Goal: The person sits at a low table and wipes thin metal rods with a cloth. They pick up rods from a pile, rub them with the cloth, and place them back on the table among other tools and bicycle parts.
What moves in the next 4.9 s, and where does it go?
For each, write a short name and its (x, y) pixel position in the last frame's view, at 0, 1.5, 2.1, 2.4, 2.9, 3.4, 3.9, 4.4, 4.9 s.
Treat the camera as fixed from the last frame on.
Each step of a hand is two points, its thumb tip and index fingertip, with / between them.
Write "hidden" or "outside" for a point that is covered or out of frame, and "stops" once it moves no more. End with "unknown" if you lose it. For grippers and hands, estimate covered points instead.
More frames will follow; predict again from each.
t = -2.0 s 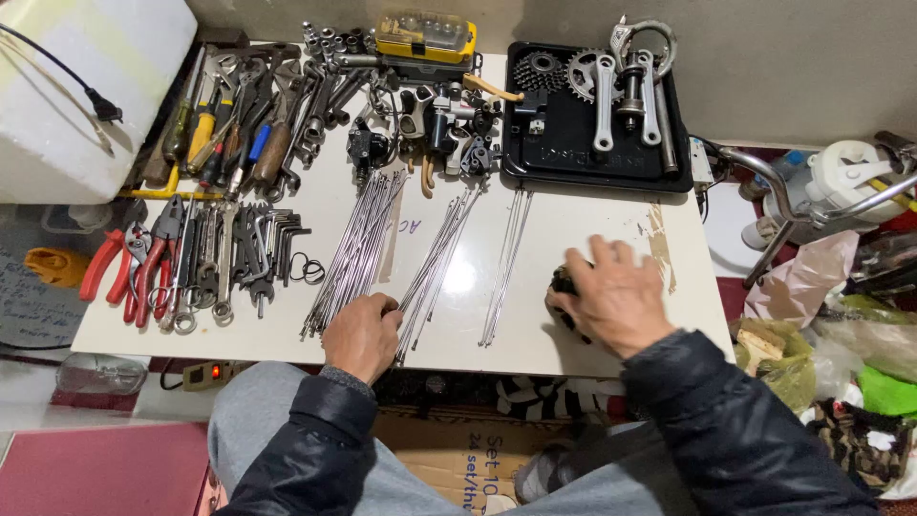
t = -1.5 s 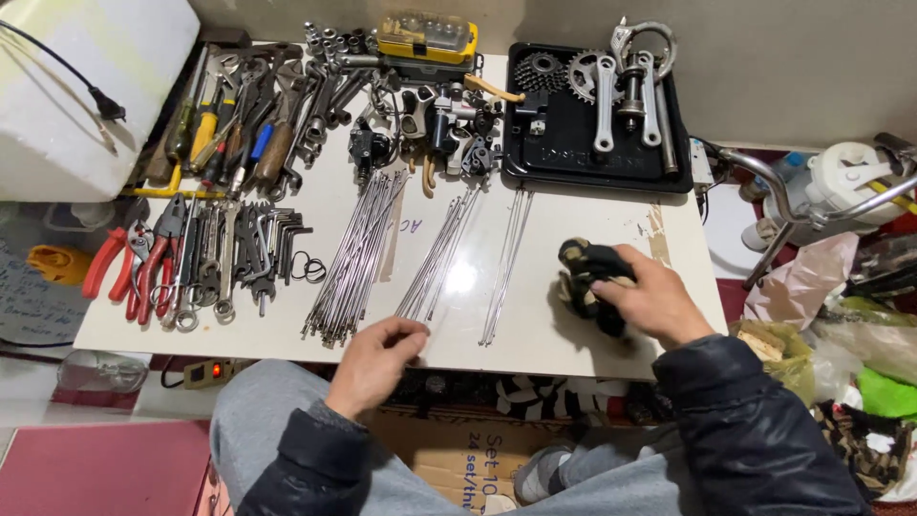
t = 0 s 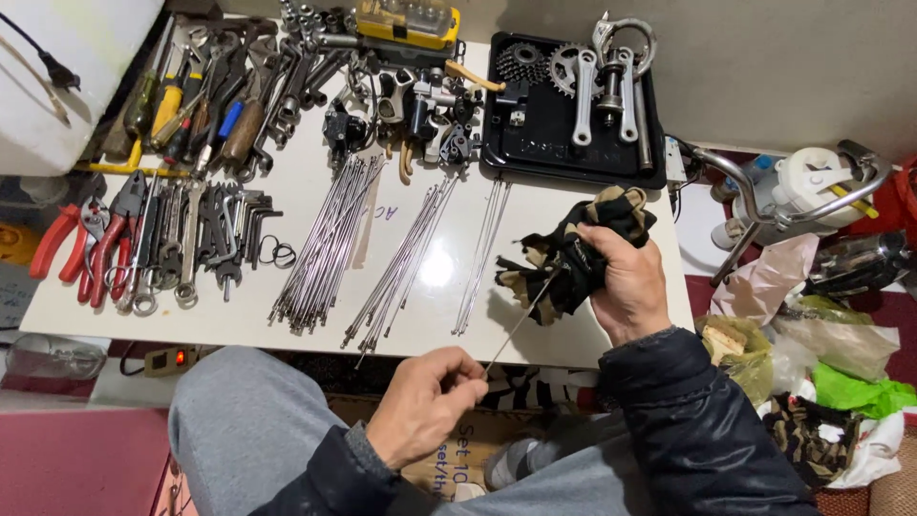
camouflage cloth: (576, 255) (587, 257) (607, 253) (527, 293) (534, 298) (541, 292) (558, 284) (583, 268) (538, 298)
thin metal spoke: (527, 312) (538, 317) (568, 292) (535, 253) (537, 265) (541, 283) (551, 285) (554, 303) (548, 245)
left hand: (481, 384)/(478, 392) (488, 391)/(489, 398) (491, 396)/(493, 398) (500, 365)/(503, 366) (496, 370)/(502, 374) (501, 377)/(507, 379) (501, 378)/(501, 381) (501, 394)/(498, 399) (497, 366)/(507, 362)
right hand: (580, 227)/(588, 224) (594, 228)/(605, 225) (627, 215)/(632, 206) (524, 277)/(528, 270) (522, 280)/(533, 274) (540, 278)/(551, 267) (554, 266)/(563, 253) (588, 247)/(600, 236) (523, 290)/(528, 283)

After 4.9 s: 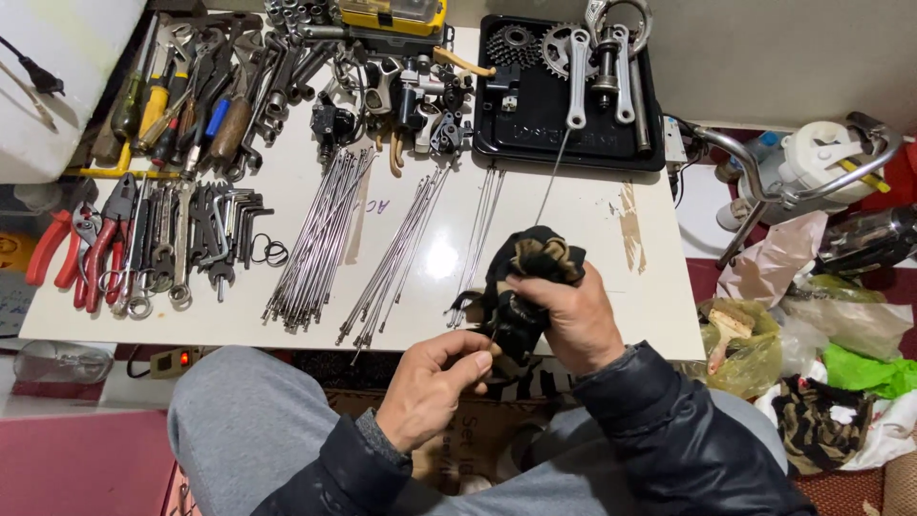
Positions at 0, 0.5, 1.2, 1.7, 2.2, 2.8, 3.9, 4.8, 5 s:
camouflage cloth: (524, 287) (573, 248) (570, 251) (568, 253) (520, 287) (496, 314) (547, 261) (516, 288) (538, 273)
thin metal spoke: (534, 232) (538, 294) (534, 295) (534, 299) (520, 223) (445, 302) (508, 296) (519, 257) (528, 276)
left hand: (487, 357)/(498, 353) (487, 389)/(495, 389) (485, 381)/(486, 382) (492, 377)/(489, 380) (496, 350)/(489, 337) (412, 302)/(425, 302) (472, 356)/(478, 356) (481, 329)/(487, 323) (487, 345)/(500, 343)
right hand: (508, 279)/(514, 272) (581, 225)/(594, 208) (567, 228)/(575, 222) (569, 231)/(582, 228) (504, 282)/(510, 255) (482, 355)/(476, 294) (534, 251)/(538, 247) (499, 287)/(503, 280) (536, 251)/(542, 245)

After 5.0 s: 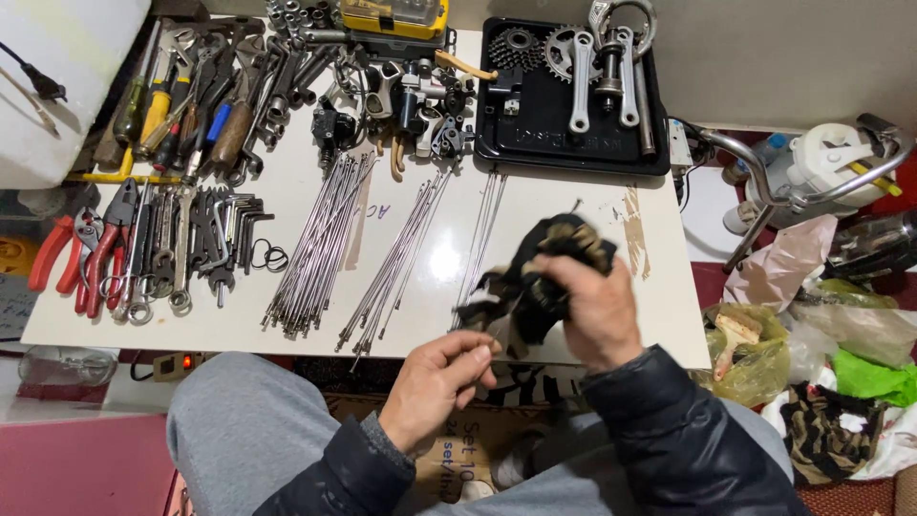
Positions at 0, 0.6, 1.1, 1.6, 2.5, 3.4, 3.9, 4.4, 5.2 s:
camouflage cloth: (540, 281) (533, 278) (524, 290) (529, 287) (562, 284) stops
thin metal spoke: (530, 284) (527, 268) (524, 261) (524, 274) (516, 307) (521, 321) (519, 325) (517, 327) (501, 328)
left hand: (488, 353)/(501, 352) (490, 347)/(491, 337) (493, 342)/(490, 333) (496, 357)/(495, 350) (464, 374)/(462, 368) (464, 379)/(470, 378) (454, 376)/(457, 375) (449, 373)/(454, 369) (442, 372)/(446, 370)
right hand: (538, 259)/(544, 252) (524, 269)/(534, 263) (506, 289)/(514, 269) (516, 283)/(528, 278) (575, 246)/(570, 254) (577, 256)/(568, 257) (577, 257)/(579, 283) (576, 258)/(588, 301) (570, 266)/(584, 311)

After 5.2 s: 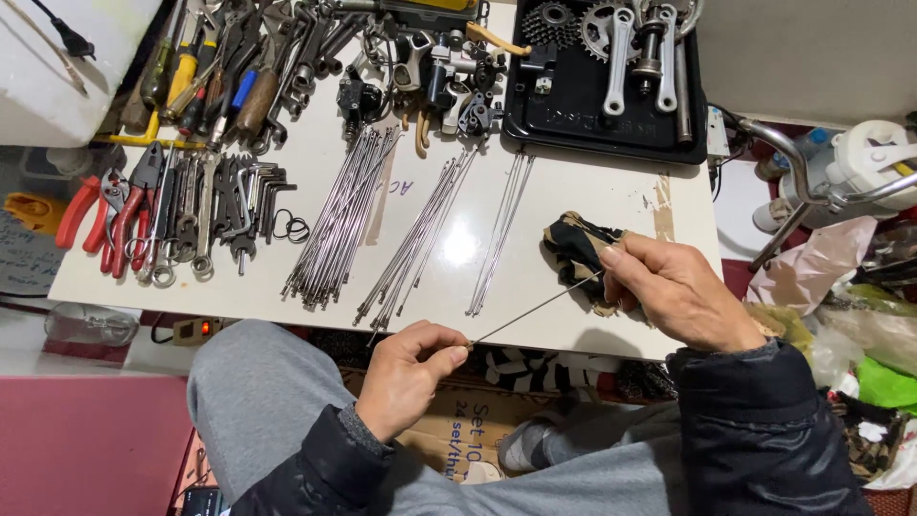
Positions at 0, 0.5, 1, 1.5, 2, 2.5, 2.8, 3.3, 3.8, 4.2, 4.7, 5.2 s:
thin metal spoke: (534, 308) (489, 256) (484, 238) (492, 219) (497, 227) (518, 218) stops
thin metal spoke: hidden hidden hidden hidden (510, 240) (506, 235) (500, 244) (555, 268) (559, 284) (551, 282) (549, 288) (551, 292)
left hand: (462, 352)/(466, 350) (461, 337)/(464, 338) (465, 262)/(459, 261) (480, 251)/(474, 250) (487, 257)/(476, 252) (498, 223)/(495, 222) (498, 231)/(507, 224) (523, 289)/(531, 282) (524, 304)/(534, 312) (530, 301)/(522, 301) (531, 305)/(519, 305) (530, 309)/(521, 310)
right hand: (603, 251)/(614, 298) (602, 232)/(589, 222) (473, 276)/(477, 265) (499, 300)/(506, 282) (510, 290)/(517, 279) (505, 304)/(504, 297) (539, 269)/(532, 259) (609, 221)/(607, 224) (613, 235)/(601, 231) (610, 230)/(607, 236) (616, 231)/(601, 247) (617, 230)/(612, 259)

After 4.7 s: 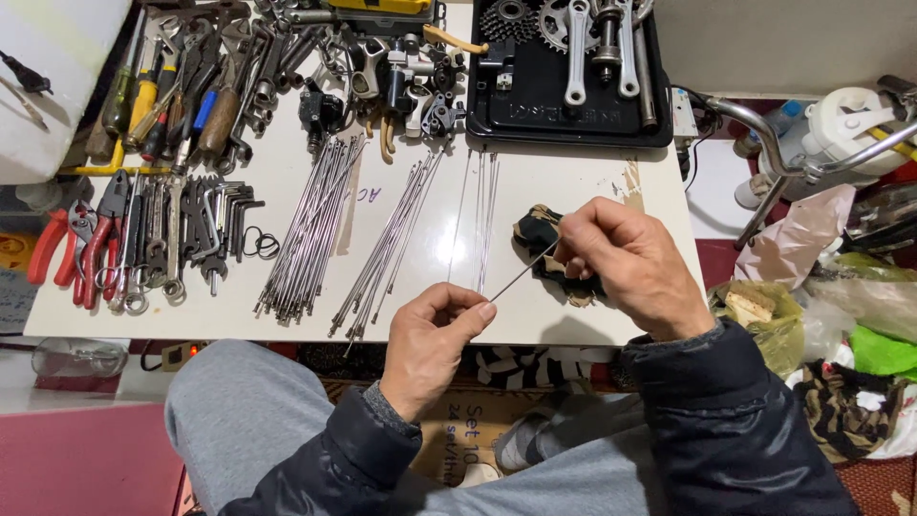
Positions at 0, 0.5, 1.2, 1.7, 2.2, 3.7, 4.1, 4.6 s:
thin metal spoke: (509, 284) (507, 289) (499, 288) (501, 291) (495, 292) (526, 302) (453, 295) (460, 226)
left hand: (493, 302)/(483, 303) (492, 306)/(485, 308) (490, 305)/(483, 307) (491, 311)/(484, 312) (492, 309)/(485, 313) (517, 336)/(525, 338) (484, 276)/(483, 268) (462, 212)/(453, 207)
right hand: (567, 221)/(555, 238) (568, 220)/(567, 250) (591, 211)/(567, 237) (572, 218)/(570, 262) (565, 221)/(575, 275) (570, 250)/(567, 261) (540, 234)/(528, 236) (458, 289)/(487, 283)

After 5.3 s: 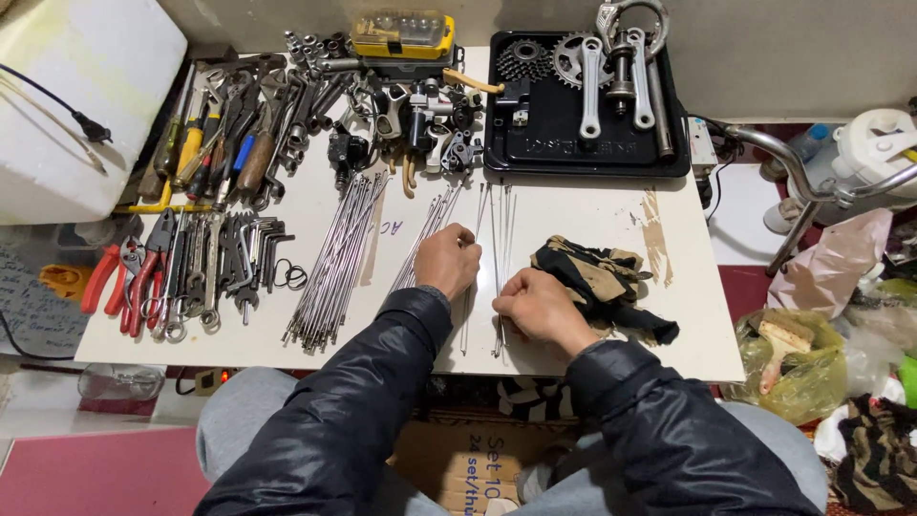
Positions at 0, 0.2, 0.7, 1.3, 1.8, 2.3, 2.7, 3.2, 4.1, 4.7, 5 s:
thin metal spoke: (496, 261) (503, 259) (486, 257) (535, 305) (528, 309) (523, 314) (522, 319) (518, 321) (515, 329) (510, 331) (508, 333)
left hand: (474, 250)/(470, 244) (477, 245)/(475, 242) (479, 237)/(487, 228) (525, 314)/(527, 317) (522, 311)/(507, 330) (515, 316)/(500, 335) (514, 320)/(497, 336) (511, 322)/(494, 338) (508, 330)/(485, 346) (503, 331)/(487, 345) (500, 332)/(485, 345)
right hand: (497, 307)/(505, 305) (502, 307)/(504, 309) (477, 335)/(477, 334) (594, 256)/(581, 245) (586, 264)/(585, 292) (590, 276)/(578, 288) (587, 270)/(586, 317) (591, 287)/(578, 306) (582, 296)/(582, 319) (574, 288)/(572, 326) (569, 283)/(584, 339)

